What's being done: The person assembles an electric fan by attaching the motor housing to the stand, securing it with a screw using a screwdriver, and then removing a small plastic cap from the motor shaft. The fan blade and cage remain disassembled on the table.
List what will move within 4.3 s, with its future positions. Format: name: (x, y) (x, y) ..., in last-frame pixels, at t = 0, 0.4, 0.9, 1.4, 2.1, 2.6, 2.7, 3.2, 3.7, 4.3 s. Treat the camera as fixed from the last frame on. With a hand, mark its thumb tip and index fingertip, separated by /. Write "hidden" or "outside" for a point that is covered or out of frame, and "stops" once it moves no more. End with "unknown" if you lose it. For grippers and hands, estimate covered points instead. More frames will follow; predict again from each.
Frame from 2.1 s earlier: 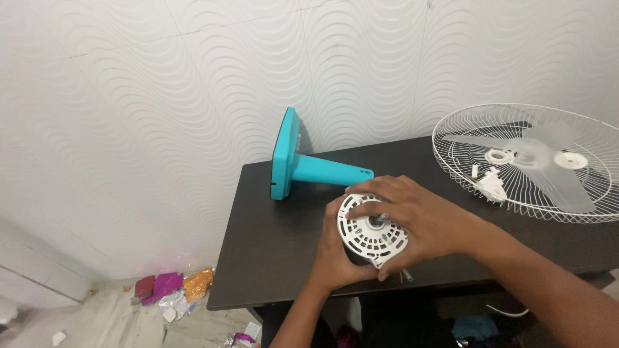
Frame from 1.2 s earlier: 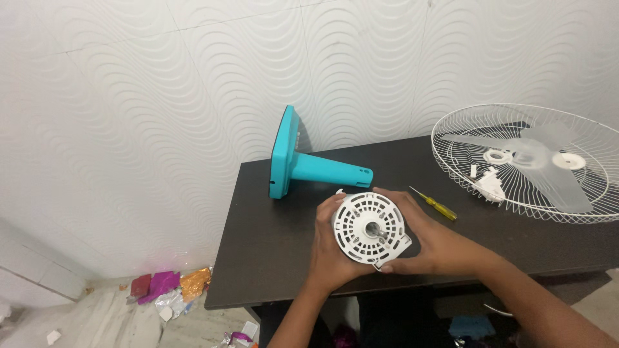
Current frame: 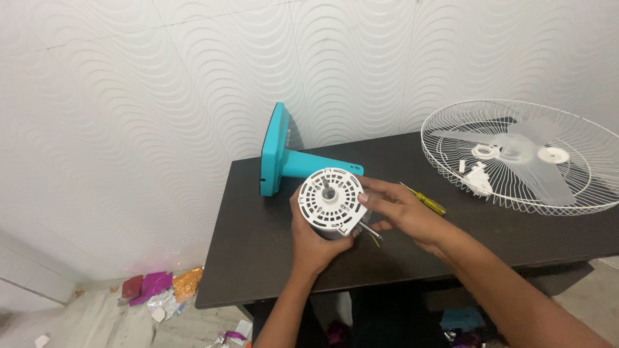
white fan motor housing: (332, 204) (331, 206) (334, 211) (336, 210) (339, 207) (354, 214) stops
left hand: (355, 233)/(313, 185) (323, 215)/(304, 195) (344, 230)/(294, 185) (345, 231)/(307, 189) (361, 242)/(305, 184) (369, 239)/(339, 199) (371, 239)/(341, 197) (330, 198)/(331, 183) (331, 208)/(321, 200) (330, 219)/(317, 214)
right hand: (361, 194)/(351, 182) (365, 207)/(353, 172) (350, 216)/(356, 200) (354, 219)/(354, 191) (371, 224)/(379, 210) (342, 253)/(371, 175) (345, 248)/(375, 177) (375, 246)/(383, 178) (377, 246)/(387, 178) (383, 252)/(381, 179)

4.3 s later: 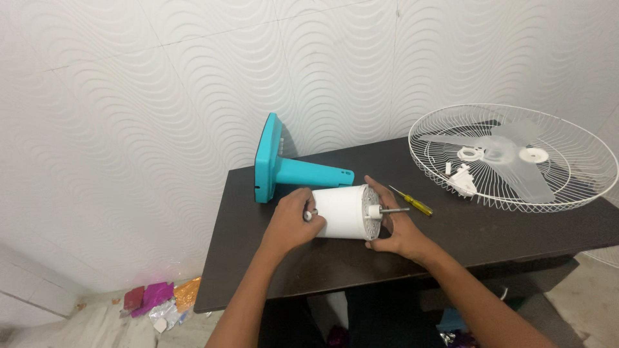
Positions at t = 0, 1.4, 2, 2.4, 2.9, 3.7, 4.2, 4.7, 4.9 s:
white fan motor housing: (342, 213) (341, 210) (346, 208) (351, 204) (353, 200) (356, 197) (352, 197) (343, 196) (342, 199)
turquoise fan stand: (283, 169) (283, 169) (282, 172) (234, 176) (252, 186) stops
left hand: (318, 217)/(305, 213) (301, 198)/(289, 197) (271, 189)/(254, 179) (224, 195)/(205, 200) (232, 202)/(216, 195) (320, 222)/(300, 189) (338, 213)/(323, 186) (325, 201)/(316, 189) (327, 202)/(315, 190)
right hand: (369, 247)/(365, 179) (370, 245)/(367, 179) (369, 241)/(377, 179) (377, 228)/(381, 176) (380, 220)/(389, 172) (379, 208)/(386, 174) (413, 180)/(391, 185) (395, 191)/(386, 189) (422, 180)/(421, 172)

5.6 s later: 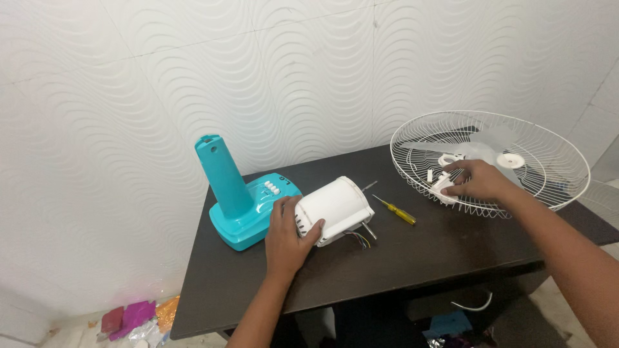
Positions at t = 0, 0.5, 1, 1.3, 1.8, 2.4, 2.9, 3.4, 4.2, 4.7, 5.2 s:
white fan motor housing: (335, 210) (334, 210) (338, 203) (344, 188) (340, 188) (336, 189) (338, 191) (341, 196) (338, 196) (339, 196) (331, 193)
white plastic neck bracket: (444, 189) (442, 190) (448, 159) (402, 195) (396, 226) (390, 219) (376, 217) (361, 228) (357, 230) (356, 237) (355, 229)
left hand: (323, 222)/(302, 199) (337, 238)/(317, 199) (342, 231)/(321, 193) (349, 213)/(328, 177) (343, 207)/(319, 178) (342, 207)/(313, 181) (343, 210)/(316, 182) (339, 221)/(319, 185) (334, 220)/(318, 187) (335, 220)/(318, 186) (358, 246)/(348, 229)
right hand: (446, 195)/(449, 171) (442, 190)/(438, 175) (451, 164)/(454, 153) (410, 197)/(412, 163) (402, 221)/(401, 204) (396, 211)/(392, 204) (380, 211)/(384, 201) (374, 220)/(375, 212) (376, 225)/(372, 214) (367, 243)/(355, 217) (363, 236)/(354, 206)

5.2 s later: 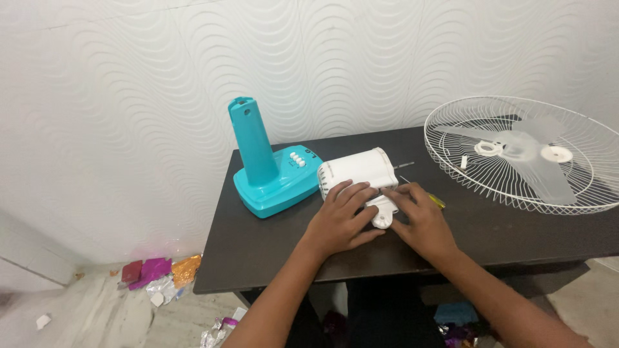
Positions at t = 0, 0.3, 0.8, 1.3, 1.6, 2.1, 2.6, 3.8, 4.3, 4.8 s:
white fan motor housing: (358, 173) (358, 173) (358, 173) (355, 171) (362, 174) (371, 173) (369, 168) (360, 163) (362, 163) (373, 156)
white plastic neck bracket: (383, 211) (381, 207) (380, 201) (375, 206) (379, 207) (394, 202) (398, 199) (387, 194) (383, 196) (386, 189)
left hand: (382, 228)/(374, 210) (368, 216)/(371, 210) (366, 208)/(367, 205) (340, 175)/(327, 148) (352, 166)/(340, 152) (370, 195)/(345, 154) (368, 187)/(342, 153) (359, 182)/(332, 144) (361, 186)/(336, 143) (283, 138)/(221, 131)
right hand: (387, 220)/(382, 187) (388, 213)/(392, 192) (389, 210)/(389, 192) (395, 215)/(383, 194) (391, 203)/(392, 194) (405, 194)/(408, 184) (413, 193)/(413, 190) (377, 168)/(376, 179) (378, 159)/(374, 167) (389, 153)/(384, 159)

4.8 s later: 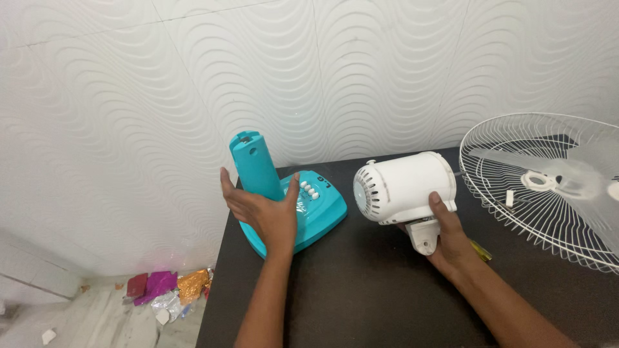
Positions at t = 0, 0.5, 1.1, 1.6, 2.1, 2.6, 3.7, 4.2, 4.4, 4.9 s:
white fan motor housing: (404, 188) (404, 187) (414, 185) (418, 184) (410, 187) (416, 159) (407, 159) (393, 158) (394, 158) (397, 154)
turquoise fan stand: (278, 200) (275, 222) (282, 245) (281, 195) (286, 225) (282, 224) (290, 221) (285, 225) stops
white plastic neck bracket: (424, 235) (422, 234) (427, 232) (429, 231) (422, 236) (404, 202) (397, 203) (388, 203) (388, 204) (388, 199)
left hand: (297, 175)/(221, 170) (286, 184)/(262, 137) (317, 255)/(330, 188) (313, 232)/(338, 196) (338, 249)/(347, 213) (343, 226)/(336, 193) (395, 220)/(375, 199) (392, 214)/(372, 205) (393, 216)/(371, 200) (393, 209)/(375, 199)
right hand: (430, 194)/(419, 193) (429, 191)/(413, 187) (438, 190)/(419, 189) (442, 192)/(423, 184) (430, 201)/(423, 191) (429, 172)/(421, 166) (421, 172)/(407, 174) (400, 178)/(413, 176) (403, 177)/(403, 170) (418, 173)/(408, 167)

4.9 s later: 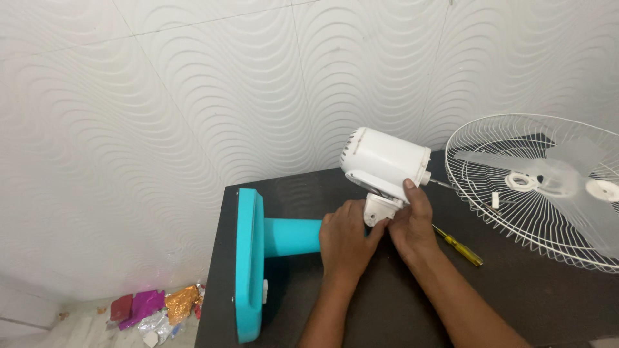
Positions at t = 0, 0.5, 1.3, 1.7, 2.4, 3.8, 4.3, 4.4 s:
white fan motor housing: (386, 163) (391, 173) (385, 175) (385, 176) (387, 172) (397, 177) stops
turquoise fan stand: (274, 242) (273, 241) (268, 243) (265, 243) (239, 222) (251, 223) (260, 209) (258, 208)
white plastic neck bracket: (379, 209) (374, 206) (371, 208) (361, 216) (359, 204) (367, 202) (367, 209) (367, 209)
left hand: (385, 220)/(366, 211) (373, 219)/(357, 196) (373, 221)/(353, 202) (364, 244)/(343, 197) (321, 232)/(304, 192) (328, 221)/(324, 185) (333, 220)/(334, 181) (333, 222)/(332, 181)
right hand: (409, 182)/(397, 173) (395, 191)/(394, 196) (388, 237)/(379, 212) (374, 226)/(354, 201) (369, 224)/(356, 192) (363, 221)/(365, 185) (360, 225)/(358, 191) (359, 225)/(358, 191)

